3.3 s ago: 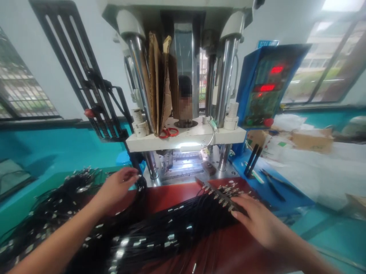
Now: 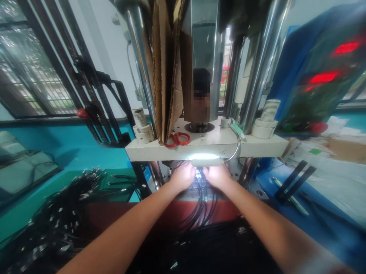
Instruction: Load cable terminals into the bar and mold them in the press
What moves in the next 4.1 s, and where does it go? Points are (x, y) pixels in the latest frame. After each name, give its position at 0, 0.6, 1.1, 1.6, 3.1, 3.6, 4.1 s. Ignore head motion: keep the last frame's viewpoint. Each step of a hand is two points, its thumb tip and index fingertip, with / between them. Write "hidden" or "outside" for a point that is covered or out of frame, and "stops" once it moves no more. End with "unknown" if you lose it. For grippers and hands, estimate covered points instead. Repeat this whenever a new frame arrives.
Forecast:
slotted metal terminal bar: (200, 170) (196, 170) (193, 171) (191, 171) (207, 170) (206, 170) (201, 169)
left hand: (195, 167)/(198, 167) (189, 166)/(193, 164) (186, 170)/(191, 164) (184, 172)/(192, 163) (201, 170)/(206, 165) unknown
right hand: (207, 166)/(207, 161) (203, 166)/(202, 165) (196, 168)/(199, 166) (198, 168)/(201, 164) (211, 174)/(212, 170) (211, 167)/(213, 167) (205, 168)/(206, 164)

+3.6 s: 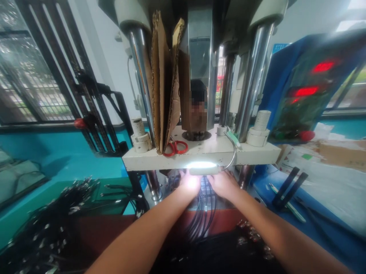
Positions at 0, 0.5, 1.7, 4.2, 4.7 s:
bunch of black cables with terminals: (204, 212) (203, 214) (202, 217) (169, 256) (169, 256)
right hand: (209, 175)/(211, 175) (203, 177)/(203, 172) (200, 177)/(199, 172) unknown

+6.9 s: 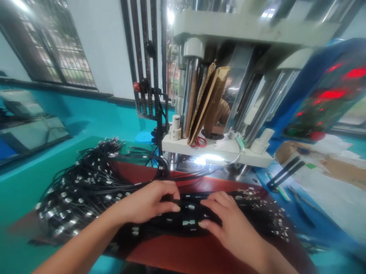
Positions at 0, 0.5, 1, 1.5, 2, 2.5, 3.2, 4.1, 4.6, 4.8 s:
bunch of black cables with terminals: hidden (201, 199) (199, 197) (198, 197) (200, 198) (200, 198) (235, 202) (234, 199) (250, 207) (259, 212)
left hand: (180, 208)/(179, 207) (188, 207)/(187, 205) (187, 207)/(184, 206) (183, 235)/(187, 206) (181, 225)/(184, 211) (179, 218)/(185, 209) (236, 209)/(237, 198) (223, 187)/(225, 199) (240, 228)/(239, 234) (274, 235)/(268, 242)
right hand: (205, 221)/(201, 204) (216, 205)/(214, 206) (213, 201)/(215, 204) (215, 203)/(212, 207) (217, 212)/(214, 213) (221, 213)/(217, 207) unknown

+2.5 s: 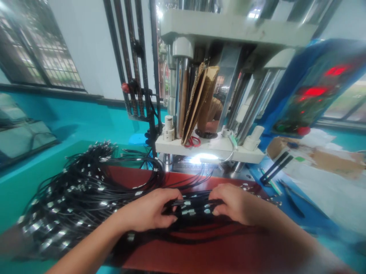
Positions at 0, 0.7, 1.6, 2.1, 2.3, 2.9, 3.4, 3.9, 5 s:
bunch of black cables with terminals: (195, 198) (230, 199) (227, 197) (243, 204) (252, 208) (260, 212) (242, 227) (226, 219) (232, 227)
left hand: (175, 220)/(181, 210) (230, 206)/(231, 196) (216, 186)/(219, 198) (234, 225)/(233, 231) (265, 229)/(260, 236) (283, 222)/(284, 225) (254, 227)/(245, 224) (235, 213)/(229, 211) (247, 222)/(240, 221)

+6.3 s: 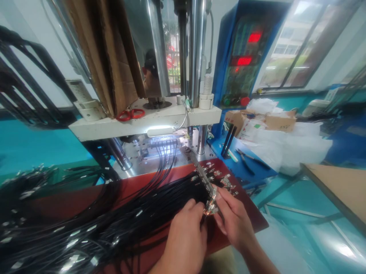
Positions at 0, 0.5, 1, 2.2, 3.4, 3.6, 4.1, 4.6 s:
slotted metal terminal bar: (206, 180) (203, 180) hidden (201, 185) stops
bunch of black cables with terminals: (205, 216) (198, 215) (191, 216) (196, 220) (189, 215) stops
left hand: (203, 221)/(211, 223) (213, 210)/(215, 219) (205, 203)/(204, 207) (212, 212)/(210, 213) (208, 198)/(203, 204) stops

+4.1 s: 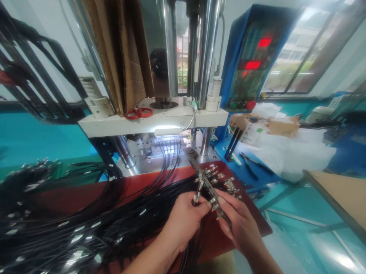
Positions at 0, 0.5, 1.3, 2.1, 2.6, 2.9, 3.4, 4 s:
bunch of black cables with terminals: (194, 215) (195, 216) (185, 218) (191, 214) (191, 213) (191, 213) (187, 212) (179, 210)
left hand: (215, 201)/(210, 208) (213, 201)/(208, 208) (189, 197)/(190, 198) (207, 200)/(203, 199) (208, 201)/(206, 201) (207, 200)/(204, 200) (194, 191)/(195, 188) (194, 184)/(188, 188)

